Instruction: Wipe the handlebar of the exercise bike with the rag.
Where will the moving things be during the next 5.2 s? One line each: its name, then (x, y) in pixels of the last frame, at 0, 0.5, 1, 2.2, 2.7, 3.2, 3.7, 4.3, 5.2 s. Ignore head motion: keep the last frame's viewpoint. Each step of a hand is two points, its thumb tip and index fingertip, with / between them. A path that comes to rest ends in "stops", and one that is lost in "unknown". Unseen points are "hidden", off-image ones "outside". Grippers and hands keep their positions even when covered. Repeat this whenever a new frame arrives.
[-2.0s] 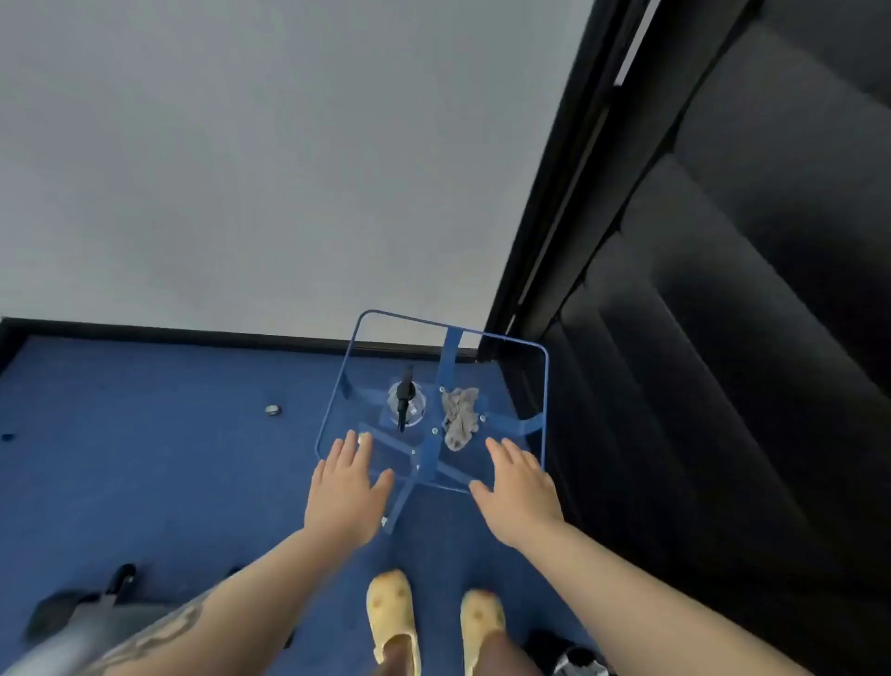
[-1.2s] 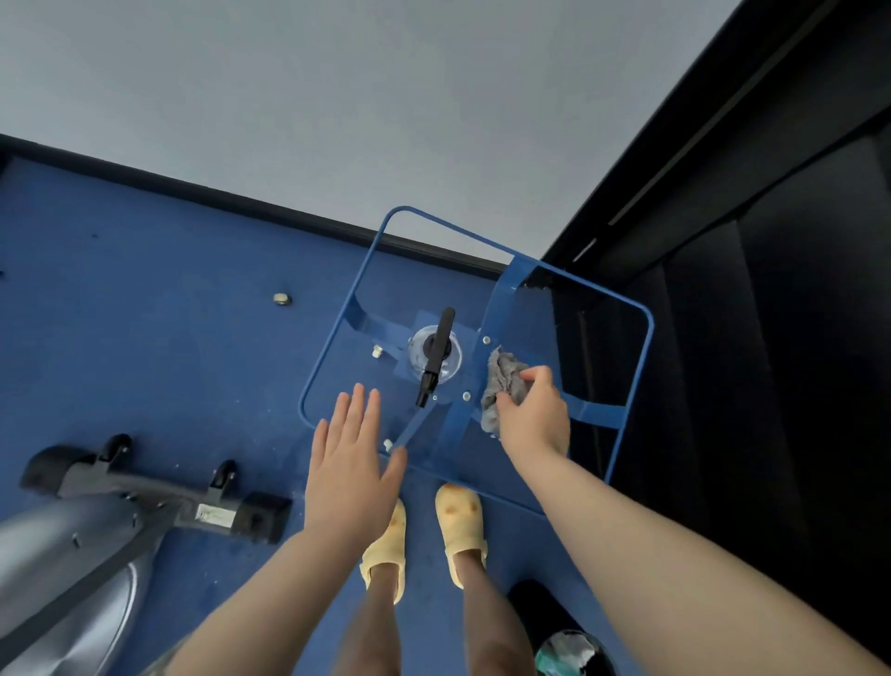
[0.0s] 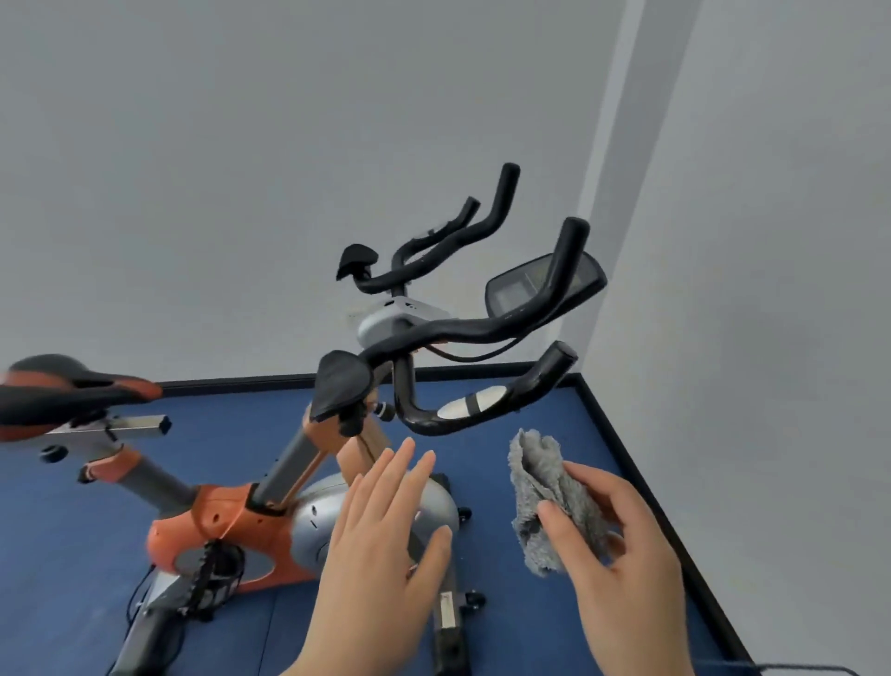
gray rag: (546, 502) (370, 425) (330, 363) (312, 407) (330, 392) (345, 397) (410, 400) (408, 369) (408, 374)
left hand: (447, 531)/(438, 445) (259, 442)/(256, 374) (294, 398)/(296, 352) (295, 376)/(312, 352) (303, 367)/(322, 346) (310, 364)/(326, 330) (349, 377)/(365, 337) (350, 379)/(367, 338) (353, 370)/(376, 347)
right hand: (538, 520)/(553, 480) (350, 425)/(366, 395) (324, 371)/(320, 347) (284, 399)/(293, 393) (310, 395)/(312, 387) (330, 388)/(329, 378) (394, 392)/(410, 385) (386, 365)/(398, 350) (391, 376)/(401, 362)

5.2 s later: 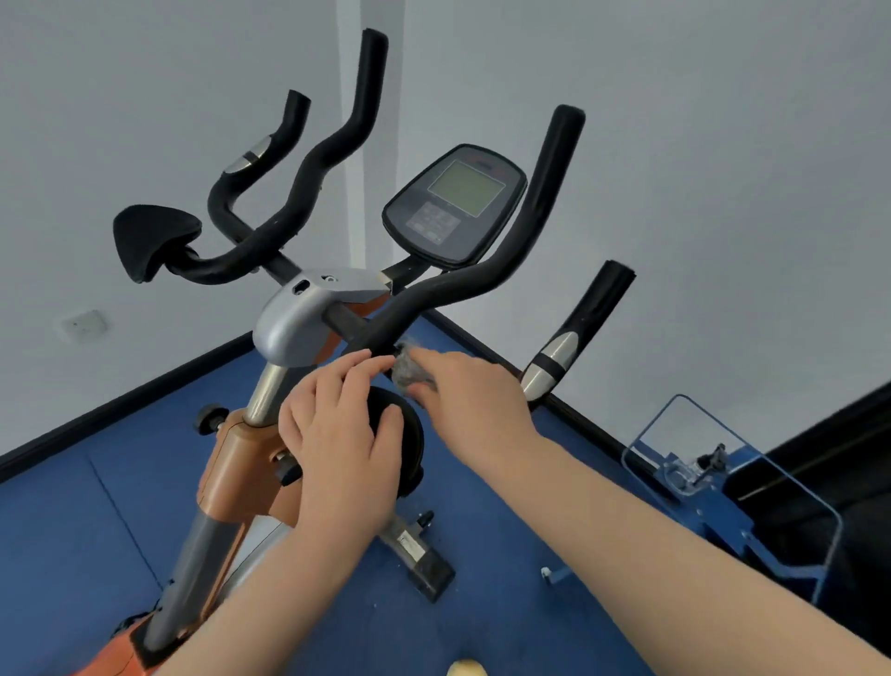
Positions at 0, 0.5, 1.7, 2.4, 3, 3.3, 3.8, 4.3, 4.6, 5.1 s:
gray rag: (411, 368) (511, 377) (637, 263) (605, 302) (480, 392) (458, 422) (416, 378) (412, 373) (402, 364) (561, 357)
left hand: (388, 407)/(397, 358) (467, 362)/(482, 337) (468, 360)/(484, 356) (471, 357)/(489, 355) (373, 383)/(393, 366) (367, 383)/(377, 372) (363, 383)/(376, 377) (363, 385)/(376, 381) (362, 388)/(375, 374) (437, 376)/(454, 362)
right hand: (412, 384)/(406, 359) (535, 381)/(520, 359) (652, 262)/(629, 258) (586, 324)/(614, 291) (505, 416)/(469, 378) (436, 380)/(437, 371) (392, 376)/(419, 368) (398, 371)/(414, 370) (387, 362)/(383, 362) (580, 361)/(548, 327)

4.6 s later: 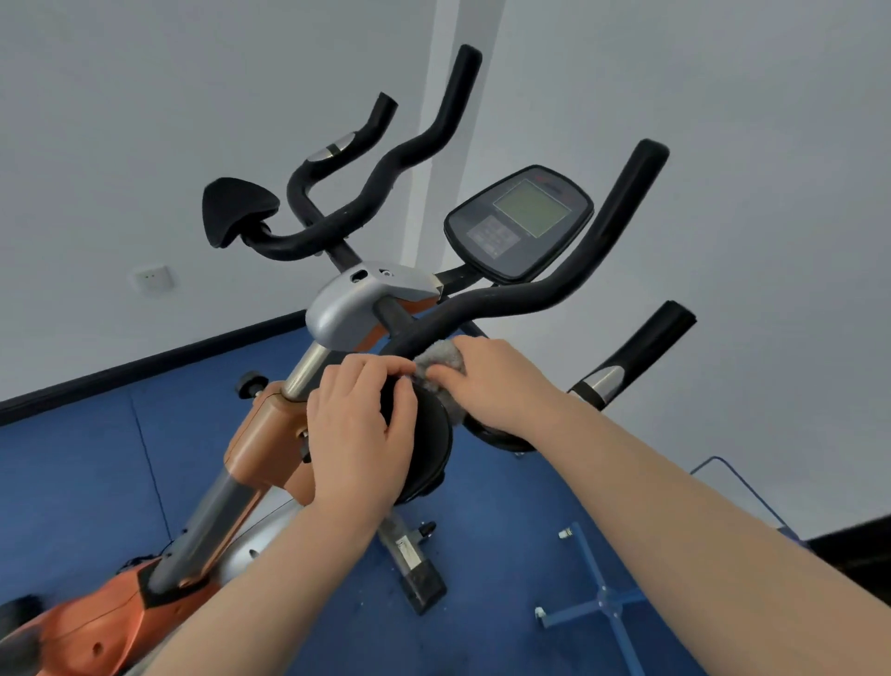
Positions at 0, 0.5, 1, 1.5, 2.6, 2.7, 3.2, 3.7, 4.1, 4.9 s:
gray rag: (440, 367) (601, 389) (630, 345) (462, 340) (418, 331) (488, 297) (560, 276) (549, 270) (625, 160) (584, 217)
left hand: (399, 382)/(413, 371) (473, 385)/(492, 374) (449, 371)/(472, 359) (390, 376)/(387, 377) (388, 370)/(393, 373) (404, 360)/(408, 355) (462, 296)/(469, 280) (479, 305)/(494, 282) (487, 311)/(505, 279) (487, 311)/(501, 277)
right hand: (427, 362)/(422, 362) (620, 397)/(592, 357) (668, 373)/(629, 329) (450, 360)/(436, 311) (437, 326)/(411, 304) (501, 304)/(478, 274) (578, 279)/(563, 247) (542, 263)/(532, 240) (623, 157)/(611, 133) (585, 214)/(576, 195)

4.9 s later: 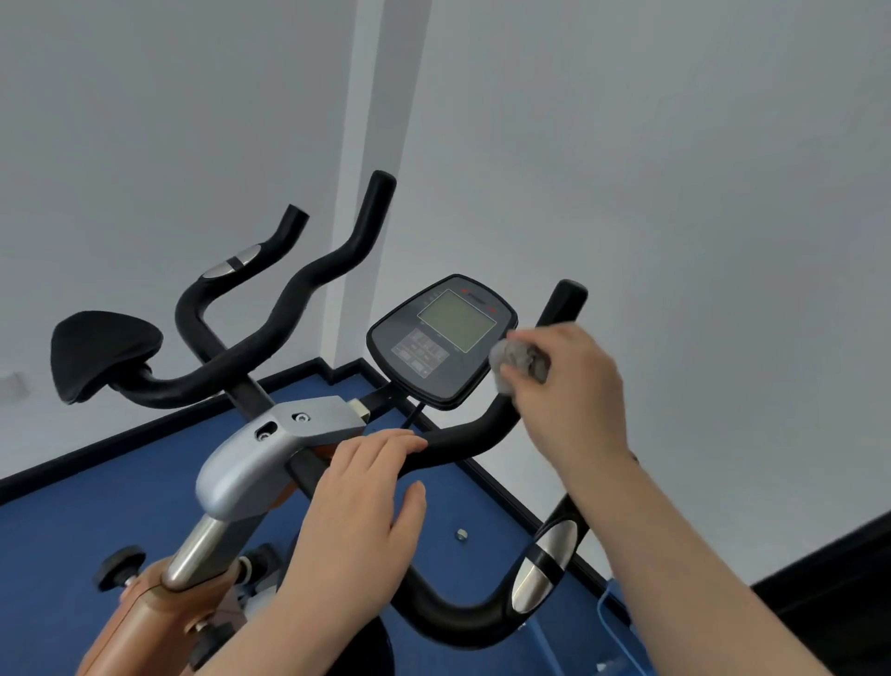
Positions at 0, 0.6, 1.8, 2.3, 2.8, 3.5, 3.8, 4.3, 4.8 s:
gray rag: (517, 362) (535, 388) (543, 385) (475, 411) (382, 472) (331, 459) (320, 469) (396, 528) (368, 460)
left hand: (423, 479)/(436, 436) (402, 469)/(417, 433) (393, 465)/(414, 447) (381, 458)/(400, 437) (293, 530)/(315, 510) (277, 554)/(304, 533) (278, 552)/(304, 536) (275, 558)/(305, 540) (266, 561)/(304, 540)
right hand: (517, 359)/(506, 339) (518, 387)/(514, 366) (560, 374)/(560, 358) (470, 405)/(465, 386) (365, 472)/(362, 439) (317, 494)/(303, 464) (306, 498)/(297, 471) (370, 546)/(370, 515) (346, 474)/(335, 439)

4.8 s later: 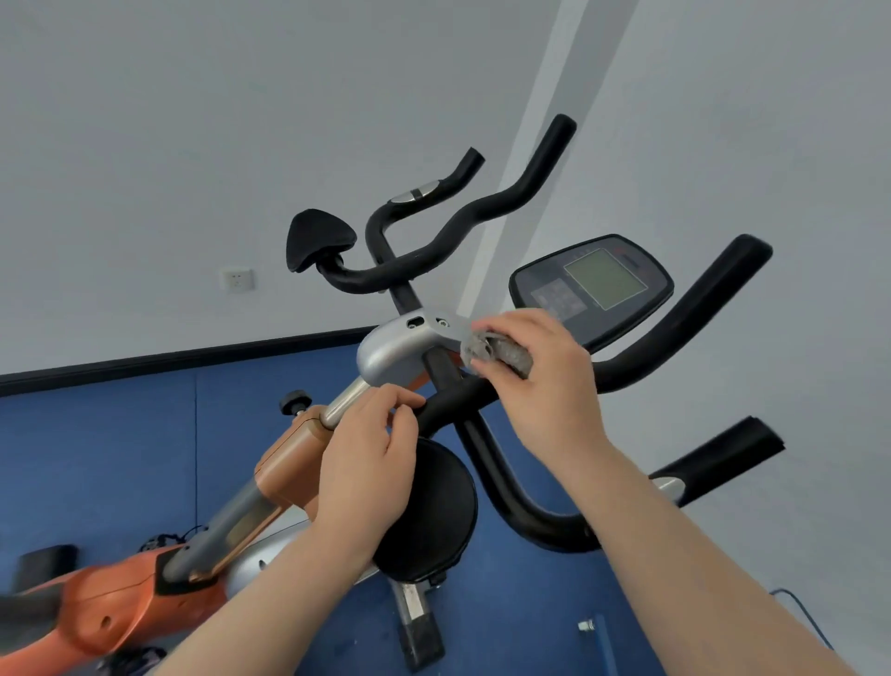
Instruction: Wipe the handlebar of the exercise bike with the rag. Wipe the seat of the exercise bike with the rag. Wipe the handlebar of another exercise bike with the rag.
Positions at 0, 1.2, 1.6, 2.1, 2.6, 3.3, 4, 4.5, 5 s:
gray rag: (494, 354) (401, 392) outside outside outside outside outside outside outside
left hand: (400, 406)/(429, 402) (316, 448)/(336, 451) outside unknown
right hand: (473, 360)/(472, 328) (376, 409)/(373, 368) outside outside outside outside outside outside outside/(4, 194)

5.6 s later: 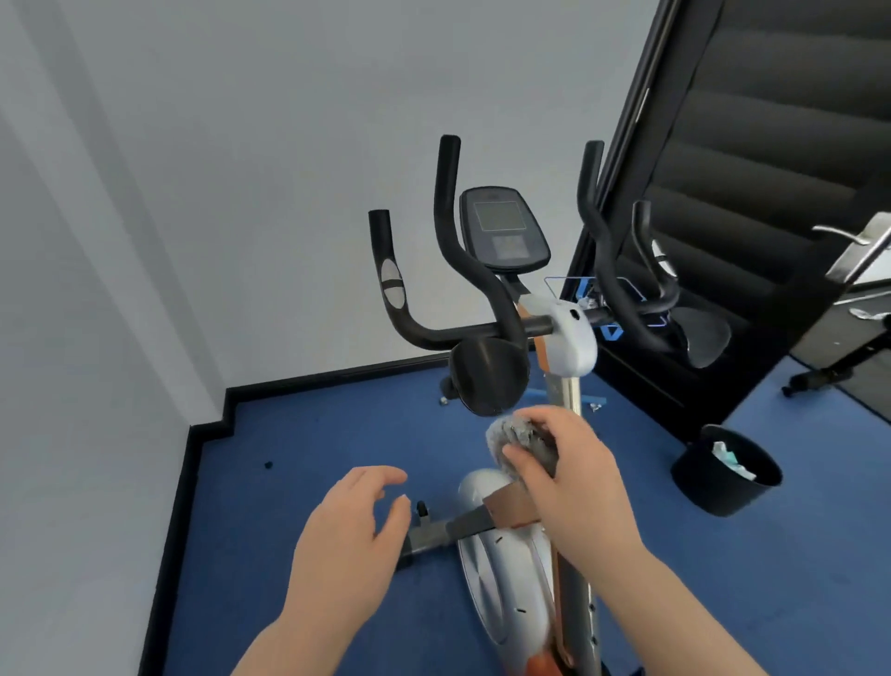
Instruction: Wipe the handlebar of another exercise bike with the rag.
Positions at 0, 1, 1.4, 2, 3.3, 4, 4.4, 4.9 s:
gray rag: (519, 445) (468, 350) (481, 348) (503, 394) (556, 375) (538, 351) (532, 340) (533, 338)
left hand: (405, 490)/(413, 471) (444, 337)/(469, 341) (461, 332)/(483, 339) (460, 336)/(486, 343) (468, 342)/(486, 325) (470, 318)/(480, 311) (467, 319)/(479, 313) (474, 307)/(480, 312)
right hand: (508, 448)/(509, 424) (462, 358)/(459, 334) (487, 355)/(473, 326) (500, 420)/(493, 383) (546, 370)/(549, 356) (524, 359)/(527, 334) (519, 345)/(521, 323) (515, 345)/(521, 325)

